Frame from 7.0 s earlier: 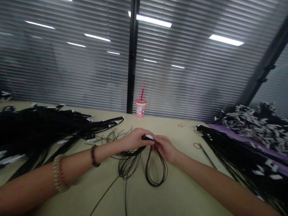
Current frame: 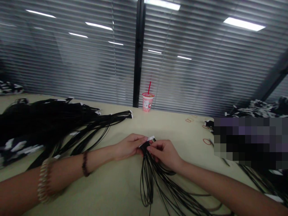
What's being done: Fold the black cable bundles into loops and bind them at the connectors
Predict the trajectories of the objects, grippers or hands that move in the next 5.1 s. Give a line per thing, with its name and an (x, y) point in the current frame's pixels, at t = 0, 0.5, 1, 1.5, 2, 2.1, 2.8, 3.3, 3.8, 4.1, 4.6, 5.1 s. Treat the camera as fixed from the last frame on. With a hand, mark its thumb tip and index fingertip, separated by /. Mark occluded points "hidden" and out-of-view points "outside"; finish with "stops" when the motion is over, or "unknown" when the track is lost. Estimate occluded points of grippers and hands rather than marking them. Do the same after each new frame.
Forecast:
right hand: (148, 147)/(149, 154) (149, 148)/(147, 153) (150, 151)/(147, 154) (168, 142)/(164, 144) (207, 94)/(199, 93) (195, 101)/(191, 97) (154, 153)/(158, 158) (154, 152)/(158, 159) (154, 152)/(158, 158) (154, 152)/(158, 158) (154, 151)/(157, 157) (153, 150)/(156, 154)

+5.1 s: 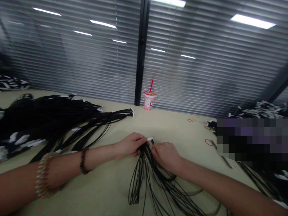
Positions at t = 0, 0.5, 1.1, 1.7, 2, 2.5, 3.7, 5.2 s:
right hand: (154, 149)/(157, 153) (155, 150)/(157, 153) (155, 154)/(160, 153) (157, 150)/(159, 150) (155, 155)/(155, 154) (153, 153)/(146, 147) (204, 98)/(202, 96) (154, 147)/(157, 153)

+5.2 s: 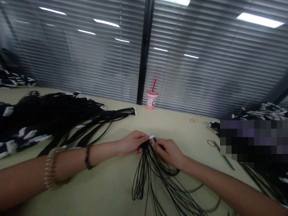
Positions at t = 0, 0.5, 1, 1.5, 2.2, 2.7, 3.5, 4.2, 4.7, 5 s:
left hand: (151, 138)/(152, 145) (152, 137)/(152, 145) (151, 137)/(152, 144) (153, 139)/(152, 147) (152, 136)/(152, 143) (151, 136)/(153, 143) (151, 134)/(155, 139) (153, 140)/(155, 149) (154, 142)/(154, 151) (154, 142)/(153, 152)
right hand: (156, 146)/(159, 152) (157, 147)/(160, 152) (157, 146)/(159, 151) (156, 145)/(158, 149) (158, 151)/(159, 149) (156, 155)/(154, 158) (153, 148)/(152, 156) (152, 146)/(155, 154) (155, 149)/(156, 156) (154, 152)/(156, 158)

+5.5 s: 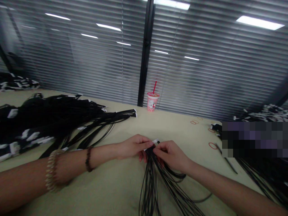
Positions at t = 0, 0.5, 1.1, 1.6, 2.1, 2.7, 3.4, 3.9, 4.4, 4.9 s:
black cable bundle with white connectors: (154, 167) (154, 168) (153, 168) (153, 168) (153, 164) (153, 166) (152, 166) (150, 162) stops
left hand: (154, 144)/(154, 153) (155, 146)/(155, 154) (155, 146)/(154, 155) (154, 147)/(153, 156) (152, 142)/(156, 151) (151, 141)/(155, 148) stops
right hand: (153, 150)/(157, 160) (153, 154)/(156, 162) (155, 156)/(155, 163) (157, 161)/(156, 161) (163, 153)/(161, 154) (265, 113)/(272, 136) (230, 93)/(217, 89) (157, 148)/(158, 156) stops

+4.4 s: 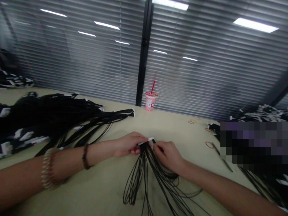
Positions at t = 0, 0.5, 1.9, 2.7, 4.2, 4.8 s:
left hand: (150, 139)/(150, 147) (150, 140)/(151, 147) (150, 138)/(151, 145) (147, 133)/(151, 138) (149, 137)/(151, 145) (149, 138)/(150, 146)
right hand: (155, 147)/(156, 154) (155, 147)/(156, 154) (157, 159)/(160, 161) (158, 151)/(158, 153) (164, 138)/(165, 147) (155, 153)/(158, 159)

